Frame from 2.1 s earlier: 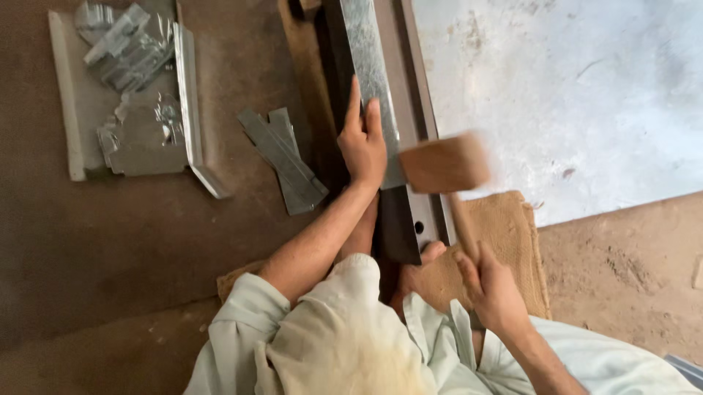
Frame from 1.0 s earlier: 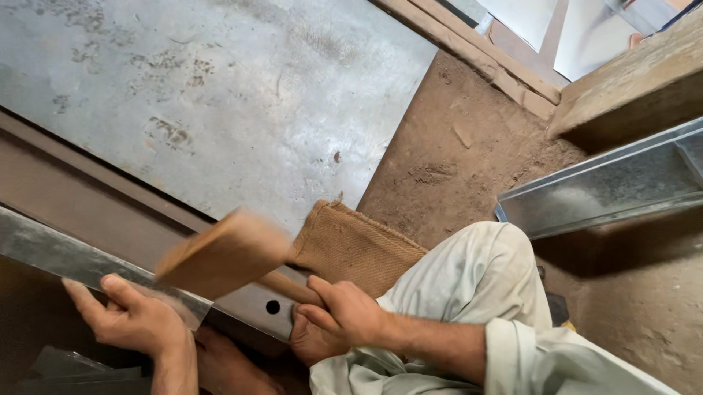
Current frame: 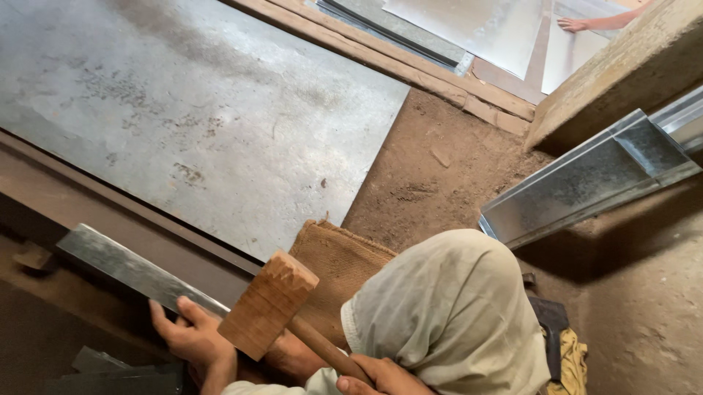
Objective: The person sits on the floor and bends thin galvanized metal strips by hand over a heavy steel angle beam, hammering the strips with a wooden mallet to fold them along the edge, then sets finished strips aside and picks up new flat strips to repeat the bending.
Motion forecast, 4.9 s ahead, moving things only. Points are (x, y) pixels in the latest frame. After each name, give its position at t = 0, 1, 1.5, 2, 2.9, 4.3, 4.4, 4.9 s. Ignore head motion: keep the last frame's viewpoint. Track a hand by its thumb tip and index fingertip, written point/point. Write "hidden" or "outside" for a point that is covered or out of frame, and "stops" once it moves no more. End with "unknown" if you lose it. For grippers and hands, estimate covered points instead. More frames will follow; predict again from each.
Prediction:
wooden mallet: (279, 314) (140, 216) (157, 223) (109, 144) (131, 196) (286, 209) (251, 247) (207, 188)
long galvanized metal strip: (154, 281) (180, 301) (196, 289) (186, 278) stops
left hand: (182, 298)/(148, 300) (93, 264)/(114, 258) (96, 253)/(122, 255) (91, 246)/(124, 257) (92, 246)/(119, 250) (86, 249)/(111, 257) (88, 250)/(116, 257) (91, 247)/(118, 258)
right hand: (344, 382)/(342, 383) (178, 244)/(206, 259) (219, 258)/(226, 267) (181, 211)/(195, 230) (201, 241)/(219, 248) (311, 279)/(323, 300) (295, 280)/(308, 299) (241, 245)/(251, 263)

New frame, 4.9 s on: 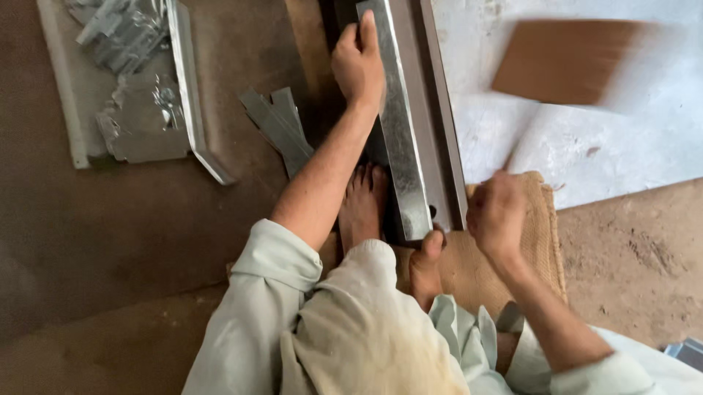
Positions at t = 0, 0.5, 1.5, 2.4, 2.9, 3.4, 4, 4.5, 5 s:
wooden mallet: (558, 75) (578, 1) (607, 89) (472, 145) (570, 123) (573, 4) (529, 195) stops
long galvanized metal strip: (397, 126) (397, 124) (401, 124) (393, 67) (398, 85) (402, 124) (376, 121) (516, 2) (385, 52)
left hand: (368, 13)/(368, 45) (368, 15)/(369, 45) (386, 80)/(386, 105) (377, 29)/(372, 59) (382, 50)/(378, 80) (391, 90)/(385, 115) (468, 157)/(458, 148) (486, 94)/(462, 79) (425, 63)/(357, 26)
right hand: (507, 170)/(491, 193) (502, 92)/(486, 134) (523, 187)/(498, 214) (482, 232)/(485, 234) (513, 208)/(497, 230) (510, 126)/(492, 154) (524, 218)/(558, 184) (459, 139)/(459, 119) (430, 177)/(433, 154)

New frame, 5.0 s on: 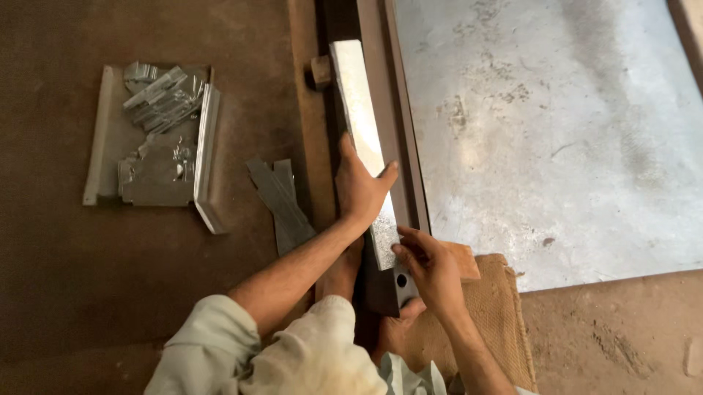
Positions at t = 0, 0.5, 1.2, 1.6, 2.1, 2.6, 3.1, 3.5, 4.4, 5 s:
wooden mallet: (461, 264) (451, 275) (564, 234) (535, 245) (461, 238) (541, 309) (483, 266) (411, 152) (448, 89) (516, 162)
long galvanized metal strip: (366, 151) (372, 154) (375, 150) (374, 148) (376, 147) (381, 159) (383, 196) (386, 206) (382, 206) (380, 206)
left hand: (396, 162)/(346, 132) (389, 159)/(344, 123) (389, 157)/(349, 121) (393, 154)/(349, 116) (394, 153)/(351, 116) (398, 172)/(355, 133) (402, 203)/(359, 168) (369, 132)/(368, 129) stops
right hand: (397, 251)/(401, 232) (446, 335)/(464, 333) (522, 361)/(503, 352) (484, 332)/(478, 340) (472, 322)/(464, 338) outside (470, 374)/(465, 394) (436, 221)/(433, 248) (437, 180)/(433, 196) (471, 256)/(464, 280)

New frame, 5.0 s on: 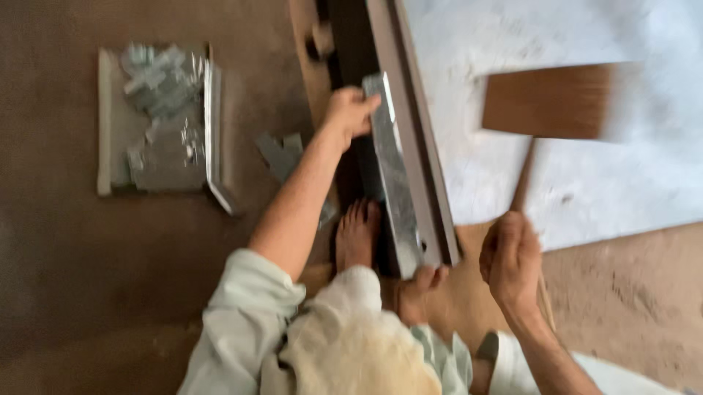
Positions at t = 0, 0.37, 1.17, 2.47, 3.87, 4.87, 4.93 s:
wooden mallet: (545, 115) (610, 215) (564, 167) (452, 58) (456, 184) (484, 168) (481, 207)
long galvanized metal strip: (393, 176) (392, 171) (391, 175) (395, 177) (389, 131) (394, 174) (392, 171)
left hand: (379, 97)/(375, 98) (378, 98)/(375, 100) (378, 97)/(373, 101) (379, 99)/(375, 105) (375, 86)/(360, 75) (384, 132)/(368, 134) (385, 126)/(377, 141)
right hand: (494, 218)/(487, 242) (507, 276)/(492, 303) (509, 251)/(494, 268) (458, 140)/(457, 158) (469, 268)/(475, 273) (482, 240)/(484, 265) (489, 279)/(496, 305)

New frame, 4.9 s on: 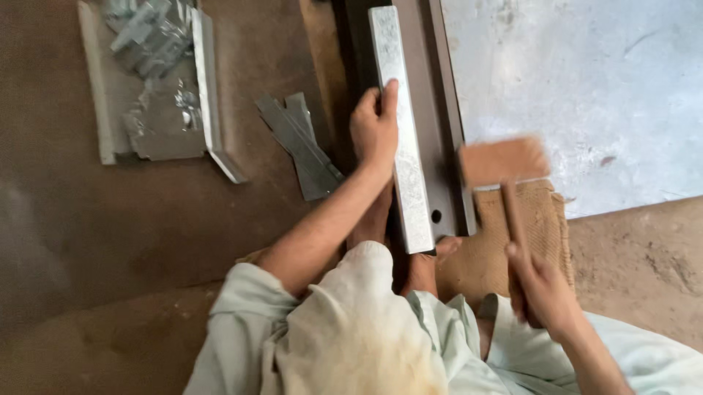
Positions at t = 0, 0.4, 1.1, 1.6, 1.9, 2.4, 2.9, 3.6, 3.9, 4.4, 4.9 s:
wooden mallet: (505, 173) (509, 257) (509, 257) (507, 209) (496, 183) (482, 196) (535, 173) (536, 132) (657, 278) (588, 259) outside
long galvanized metal strip: (404, 132) (516, 158) (501, 32) (406, 70) (404, 61) (405, 62) (405, 59) (408, 60) (410, 95) (412, 117) (414, 126)
left hand: (397, 78)/(388, 96) (533, 159)/(530, 162) (447, 123)/(440, 97) (398, 61)/(397, 55) (400, 61)/(398, 56) (401, 63)/(399, 60) (400, 64)/(391, 68) (404, 61)/(394, 60) (408, 97)/(397, 97) (409, 117)/(401, 111) (412, 131)/(405, 125)
right hand: (509, 249)/(514, 276) (563, 155)/(493, 167) (459, 158)/(465, 140) (505, 300)/(514, 298) (499, 297)/(501, 300) (495, 278)/(497, 276) (502, 283)/(501, 281) (503, 237)/(506, 235) (544, 354)/(532, 366) (517, 337)/(510, 349) (623, 211)/(597, 194)

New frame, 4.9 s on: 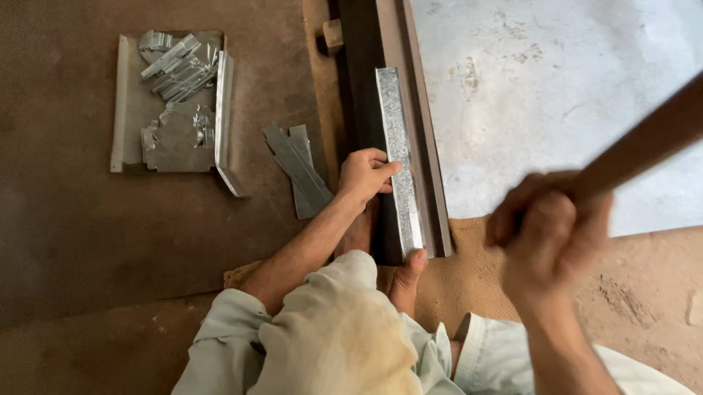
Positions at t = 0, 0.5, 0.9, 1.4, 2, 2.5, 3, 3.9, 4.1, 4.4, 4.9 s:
wooden mallet: (654, 132) (451, 33) (427, 67) (465, 147) (460, 133) (591, 180) (499, 183) (434, 64) (454, 92) (472, 78) (460, 110)
long galvanized metal strip: (400, 162) (399, 163) (399, 165) (403, 163) (401, 166) (400, 162) (400, 163) (406, 163) (406, 160) (414, 126) (394, 126)
left hand: (398, 166)/(392, 162) (397, 164)/(392, 163) (396, 168)/(391, 165) (396, 118)/(375, 111) (395, 70)/(380, 78) (396, 95)/(388, 101) (396, 93)/(383, 100) (411, 181)/(399, 177) (415, 166)/(405, 150) (430, 142)/(413, 123) (398, 127)/(386, 124)
right hand: (553, 205)/(538, 199) (441, 137)/(451, 147) (440, 173)/(455, 187) (460, 241)/(466, 254) (463, 232)/(464, 233) (487, 247)/(484, 261) (477, 282)/(483, 289) (440, 159)/(454, 166) (422, 210)/(451, 211) (392, 162)/(425, 163) (357, 153)/(376, 164)

